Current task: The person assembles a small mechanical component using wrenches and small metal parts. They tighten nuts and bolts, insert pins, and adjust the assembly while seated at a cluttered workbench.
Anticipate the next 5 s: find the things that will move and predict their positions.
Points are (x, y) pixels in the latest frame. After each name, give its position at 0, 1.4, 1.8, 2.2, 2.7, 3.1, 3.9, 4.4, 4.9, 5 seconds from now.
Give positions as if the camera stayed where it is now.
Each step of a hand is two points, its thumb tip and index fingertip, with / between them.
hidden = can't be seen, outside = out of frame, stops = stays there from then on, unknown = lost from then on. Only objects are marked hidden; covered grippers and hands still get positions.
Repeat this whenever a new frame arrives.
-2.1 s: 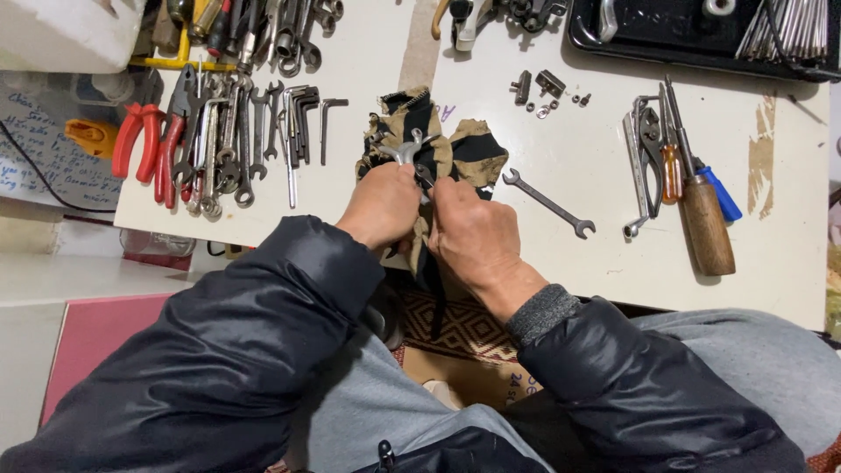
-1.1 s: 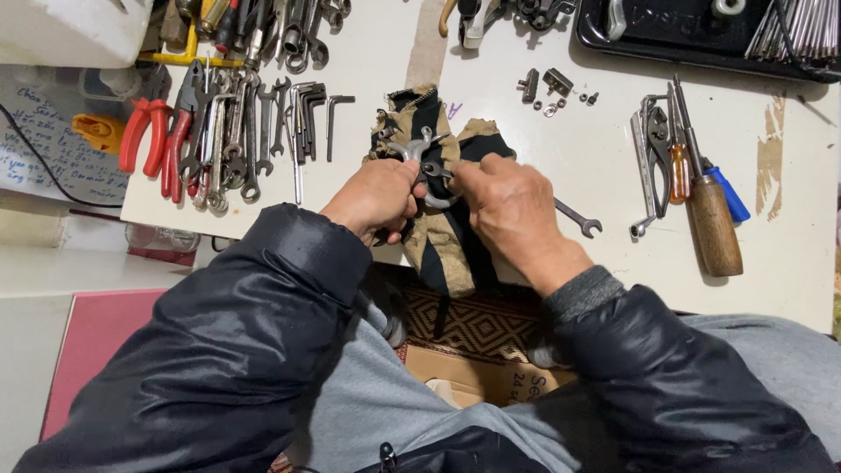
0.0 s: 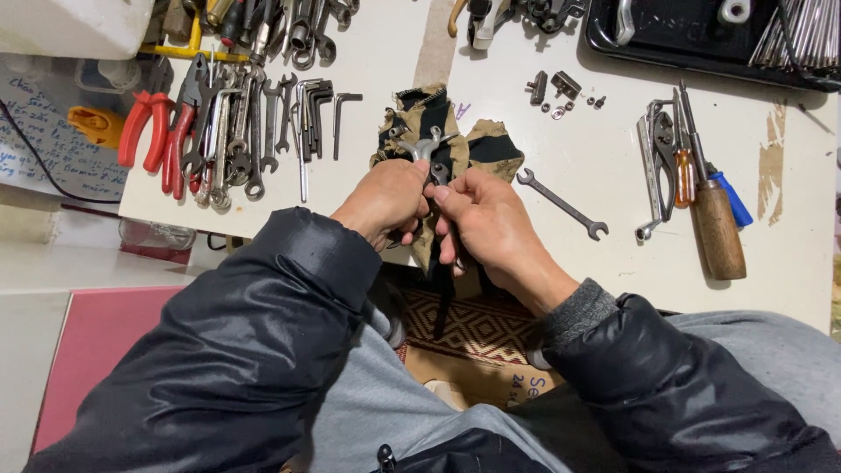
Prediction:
silver bicycle brake caliper: (428, 159) (427, 159) (429, 161) (432, 157) (444, 144) (441, 157) (434, 159) (439, 156) stops
dark open-end wrench: (448, 214) (456, 186) (472, 169) (498, 153) (492, 162) (543, 155) (521, 171) (472, 189) stops
silver open-end wrench: hidden hidden hidden hidden hidden (559, 207) (535, 181) stops
left hand: (421, 165)/(432, 198) (426, 163)/(438, 193) (427, 167)/(440, 196) (425, 168)/(438, 197) (462, 173)/(473, 195) (477, 203)/(475, 224) (416, 161)/(403, 163) (431, 156)/(426, 161) (438, 130)/(436, 162) (443, 130)/(443, 165)
right hand: (437, 188)/(434, 204) (452, 187)/(463, 193) (474, 171)/(474, 173) (478, 165)/(479, 174) (468, 162)/(467, 174) (521, 156)/(522, 170) (506, 178)/(516, 157) (476, 200)/(475, 189) (475, 185)/(465, 180) (471, 183)/(460, 185)

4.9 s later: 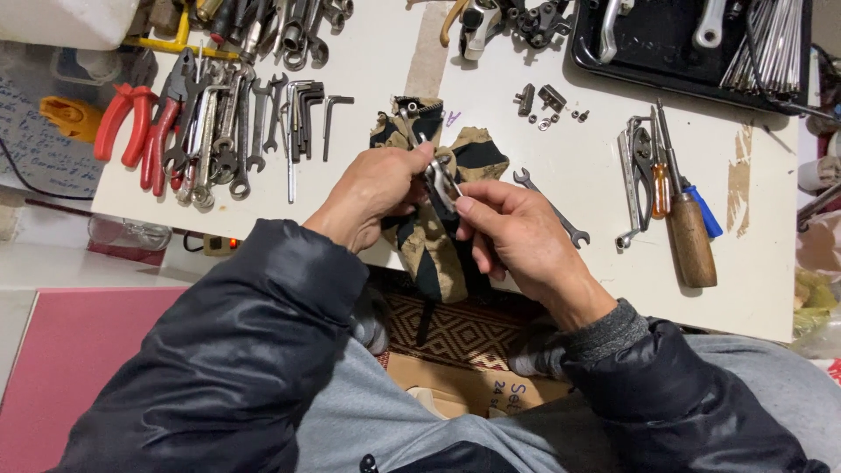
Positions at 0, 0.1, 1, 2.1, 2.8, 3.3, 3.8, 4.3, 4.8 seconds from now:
silver bicycle brake caliper: (434, 173) (432, 174) (444, 181) (444, 179) (441, 184) (443, 181) (440, 185) (438, 191) (448, 177)
dark open-end wrench: (460, 200) (460, 198) (555, 212) (513, 203) (453, 192) (430, 175) (436, 198) (442, 207) (497, 204)
left hand: (427, 145)/(424, 176) (432, 145)/(431, 179) (445, 163)/(434, 191) (446, 162)/(438, 191) (443, 162)/(440, 193) (442, 162)/(426, 191) (437, 157)/(430, 188) (432, 158)/(427, 186) (458, 157)/(445, 186)
right hand: (462, 201)/(452, 195) (459, 199)/(448, 199) (549, 202)/(555, 197) (517, 221)/(513, 211) (484, 217)/(485, 219) (452, 183)/(487, 196) (468, 232)/(464, 218) (460, 214)/(460, 221) (519, 241)/(518, 223)

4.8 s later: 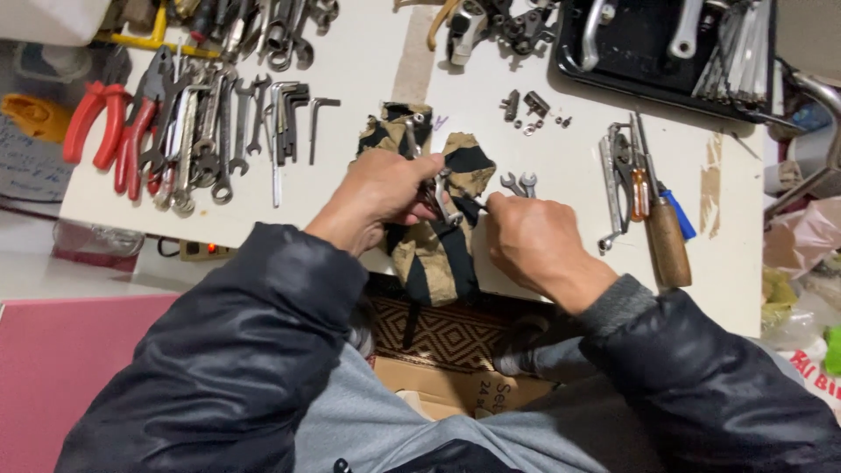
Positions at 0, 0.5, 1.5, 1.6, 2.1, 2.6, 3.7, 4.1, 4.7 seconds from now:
silver bicycle brake caliper: (432, 179) (449, 155) (503, 174) (503, 174) (498, 174) (499, 177) (492, 168) stops
dark open-end wrench: (481, 206) (493, 244) stops
small metal cap nut: hidden hidden (524, 174) (524, 174) (515, 178) (517, 183) (542, 165) (550, 172) hidden
left hand: (442, 159)/(429, 188) (461, 138)/(452, 167) (508, 165)/(499, 191) (509, 163)/(501, 189) (512, 170)/(494, 191) (509, 172)/(492, 196) (507, 165)/(492, 191) (500, 160)/(487, 187) (491, 159)/(483, 191)
right hand: (501, 242)/(500, 225) (516, 206)/(509, 213) (528, 176)/(522, 164) (532, 161)/(520, 180) (522, 165)/(514, 183) (517, 191)/(513, 174) (540, 177)/(536, 160) (559, 180)/(551, 168) (552, 161)/(552, 150)

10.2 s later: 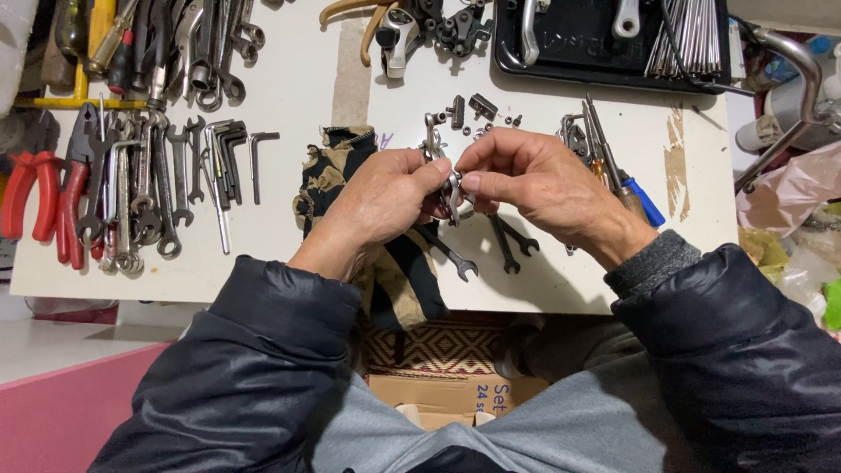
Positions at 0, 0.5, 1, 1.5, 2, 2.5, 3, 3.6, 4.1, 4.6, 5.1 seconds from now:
small metal hex nut: (457, 176) (458, 177) (461, 175) (467, 170) (510, 157) hidden hidden hidden hidden (502, 159) (502, 159)
small metal washer: hidden hidden hidden hidden hidden hidden (453, 175) (455, 174) (488, 146) (512, 155) (509, 152)
right hand: (460, 181)/(453, 173) (459, 180)/(453, 176) (464, 161)/(461, 182) (468, 171)/(460, 155) (523, 162)/(508, 153) (511, 150)/(497, 143) (457, 183)/(454, 178) (453, 181)/(455, 177) (484, 150)/(487, 143) (514, 167)/(511, 160) (525, 159)/(519, 158)

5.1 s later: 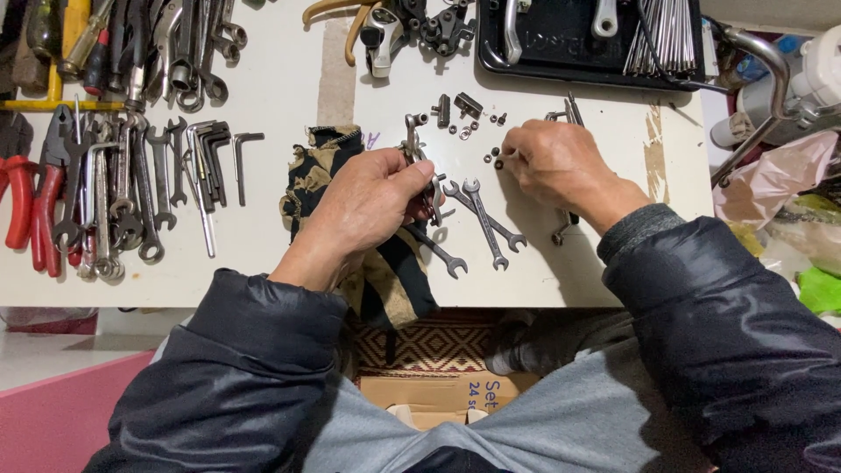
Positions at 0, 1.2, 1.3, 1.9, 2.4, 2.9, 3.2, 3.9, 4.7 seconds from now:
silver bicycle brake caliper: (426, 171) (427, 171) (429, 170) (426, 172) (426, 173) (428, 168) (433, 163) (442, 138) (434, 142)
left hand: (432, 164)/(423, 195) (430, 165)/(420, 196) (430, 165)/(419, 196) (428, 167)/(420, 195) (431, 169)/(424, 197) (425, 159)/(430, 188) (432, 157)/(435, 181) (440, 140)/(455, 147) (420, 129)/(451, 140)
right hand: (511, 158)/(505, 157) (490, 165)/(487, 153) (492, 164)/(485, 154) (502, 147)/(498, 144) (504, 146)/(500, 144) (457, 172)/(446, 156) (444, 209)/(430, 155) (463, 215)/(450, 166) (469, 231)/(465, 83)

